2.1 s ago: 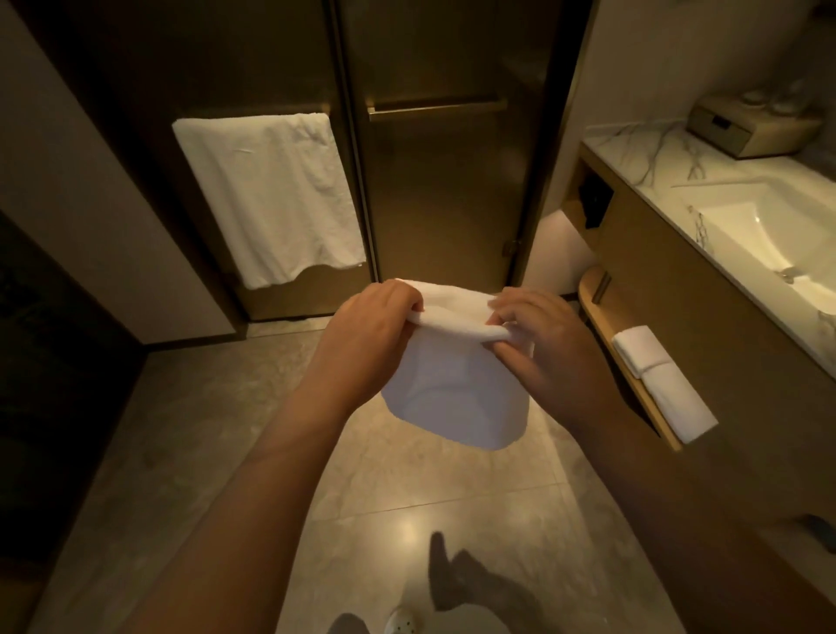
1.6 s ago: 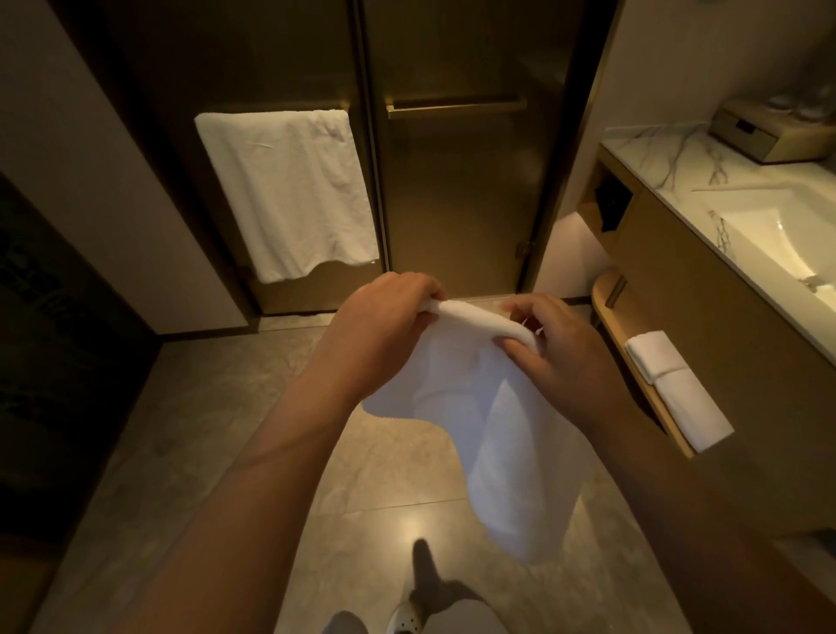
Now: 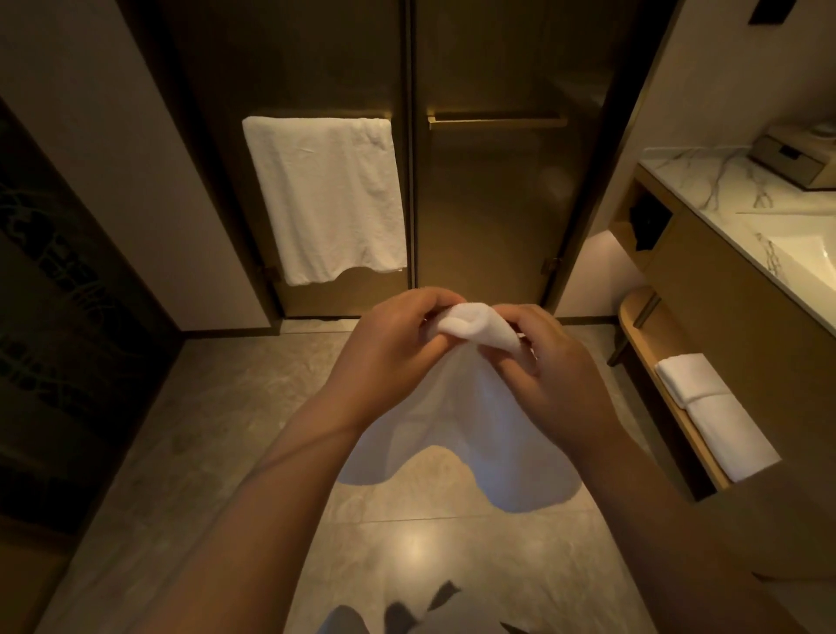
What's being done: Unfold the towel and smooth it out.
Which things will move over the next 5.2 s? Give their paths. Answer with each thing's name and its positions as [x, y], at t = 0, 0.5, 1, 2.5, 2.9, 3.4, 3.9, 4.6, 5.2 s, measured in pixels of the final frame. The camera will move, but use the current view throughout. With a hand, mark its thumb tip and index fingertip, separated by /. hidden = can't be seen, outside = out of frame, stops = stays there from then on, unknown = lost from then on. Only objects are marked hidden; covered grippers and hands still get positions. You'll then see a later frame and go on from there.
white towel: [464, 403] [465, 415] [473, 405] [454, 411] [432, 414] [450, 415] [457, 407] [462, 421] [461, 427]
left hand: [459, 327]/[465, 301] [431, 343]/[434, 325] [427, 353]/[423, 337] [446, 347]/[448, 316] [462, 339]/[460, 308] [474, 334]/[471, 301] [458, 333]/[473, 302] [466, 339]/[466, 308] [429, 321]/[437, 305]
right hand: [482, 345]/[482, 317] [477, 337]/[485, 305] [511, 330]/[522, 295] [474, 331]/[478, 313] [468, 329]/[476, 305] [487, 329]/[484, 317] [483, 336]/[477, 306] [478, 350]/[477, 315] [515, 344]/[499, 324]

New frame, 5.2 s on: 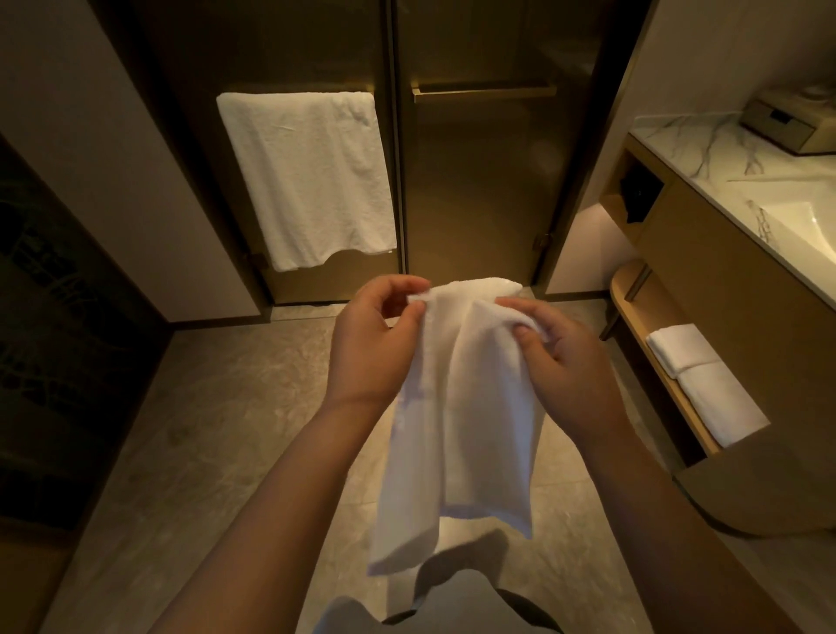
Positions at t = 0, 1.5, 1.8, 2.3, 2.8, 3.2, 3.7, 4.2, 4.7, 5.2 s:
white towel: [460, 405] [447, 448] [464, 445] [456, 440] [455, 422] [431, 445] [451, 438] [433, 425] [418, 441] [476, 405]
left hand: [423, 299]/[430, 281] [453, 348]/[446, 345] [470, 344]/[467, 343] [475, 383]/[462, 384] [442, 346]/[445, 335] [460, 360]/[463, 333] [444, 403]/[435, 393] [452, 364]/[460, 335] [445, 366]/[443, 313] [431, 390]/[443, 365]
right hand: [512, 319]/[495, 299] [477, 323]/[469, 318] [485, 317]/[478, 309] [523, 292]/[511, 288] [515, 329]/[530, 291] [486, 345]/[492, 336] [526, 319]/[529, 304] [489, 352]/[493, 303] [458, 372]/[449, 334] [527, 317]/[518, 297]

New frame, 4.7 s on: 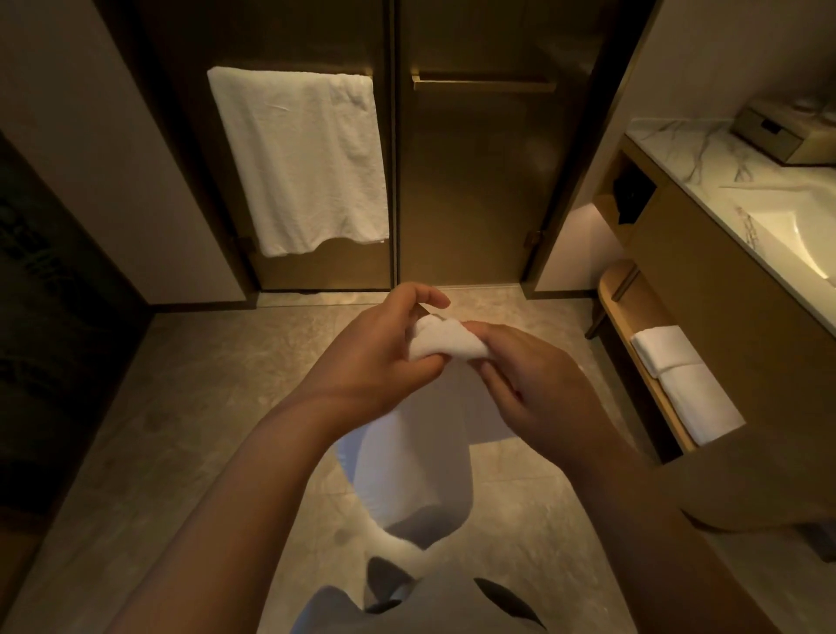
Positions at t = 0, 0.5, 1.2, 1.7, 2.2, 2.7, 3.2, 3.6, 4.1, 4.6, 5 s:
white towel: [418, 431] [477, 396] [482, 395] [474, 391] [465, 423] [456, 413] [433, 391] [448, 441] [463, 427] [417, 409] [442, 448]
left hand: [448, 357]/[448, 302] [431, 380]/[443, 355] [444, 369]/[426, 338] [397, 330]/[403, 315] [489, 342]/[483, 303] [437, 321]/[435, 313] [431, 326]/[431, 296] [462, 332]/[474, 281] [466, 319]/[466, 317] [411, 289]/[407, 285] [461, 353]/[466, 297]
right hand: [460, 362]/[452, 324] [535, 309]/[524, 290] [545, 317]/[536, 300] [539, 326]/[528, 305] [493, 345]/[489, 329] [481, 361]/[485, 332] [516, 333]/[516, 325] [464, 339]/[469, 332] [474, 343]/[485, 343] [509, 358]/[506, 365] [454, 345]/[453, 339]

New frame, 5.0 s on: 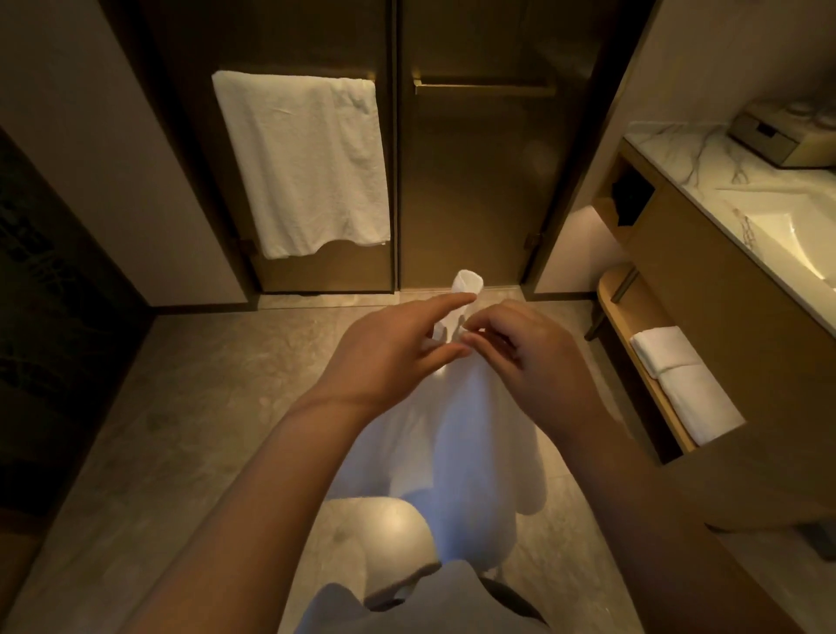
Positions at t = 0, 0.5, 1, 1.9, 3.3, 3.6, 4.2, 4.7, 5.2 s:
white towel: [451, 438] [454, 428] [437, 428] [443, 400] [459, 383] [453, 422] [431, 441] [459, 388] [492, 389]
left hand: [469, 345]/[474, 291] [468, 318]/[468, 316] [462, 347]/[462, 311] [414, 318]/[420, 319] [432, 318]/[428, 311] [463, 336]/[442, 321] [476, 343]/[460, 316] [443, 320]/[446, 315] [433, 305]/[434, 305]
right hand: [462, 337]/[461, 332] [490, 359]/[492, 359] [472, 328]/[477, 338] [519, 364]/[518, 380] [578, 333]/[572, 324] [497, 335]/[490, 301] [480, 354]/[467, 349] [479, 334]/[469, 327] [593, 323]/[593, 325]

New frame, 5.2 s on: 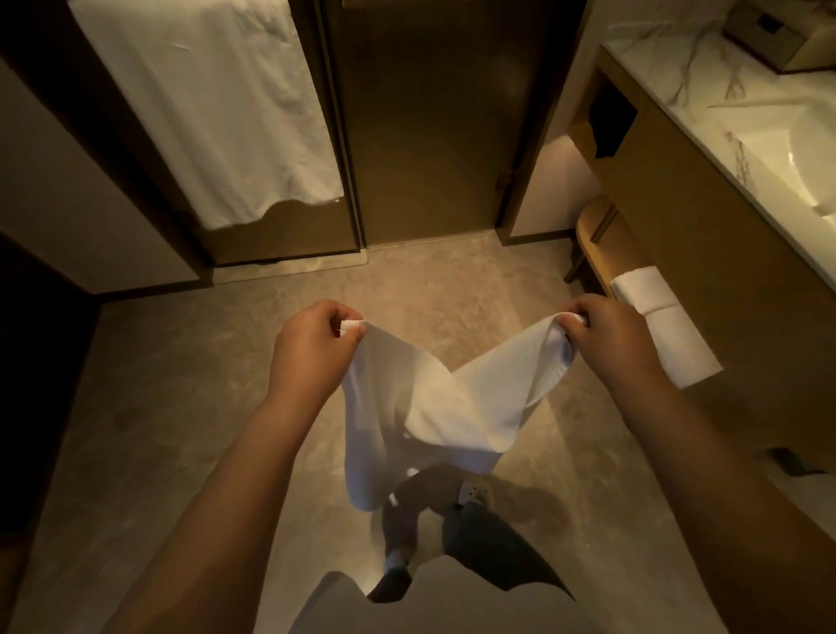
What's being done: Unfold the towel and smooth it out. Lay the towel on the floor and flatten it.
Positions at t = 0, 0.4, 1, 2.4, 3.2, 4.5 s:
white towel: [441, 412] [487, 330] [474, 252] [458, 171] [435, 268] [435, 285]
left hand: [360, 320]/[362, 320] [392, 274]/[393, 274] [385, 207]/[391, 209] [400, 155]/[401, 155] [400, 271]/[402, 270] [429, 301]/[429, 290]
right hand: [559, 316]/[560, 316] [583, 267]/[584, 270] [550, 196]/[549, 203] [502, 146]/[500, 150] [466, 264]/[465, 266] [461, 298]/[463, 283]

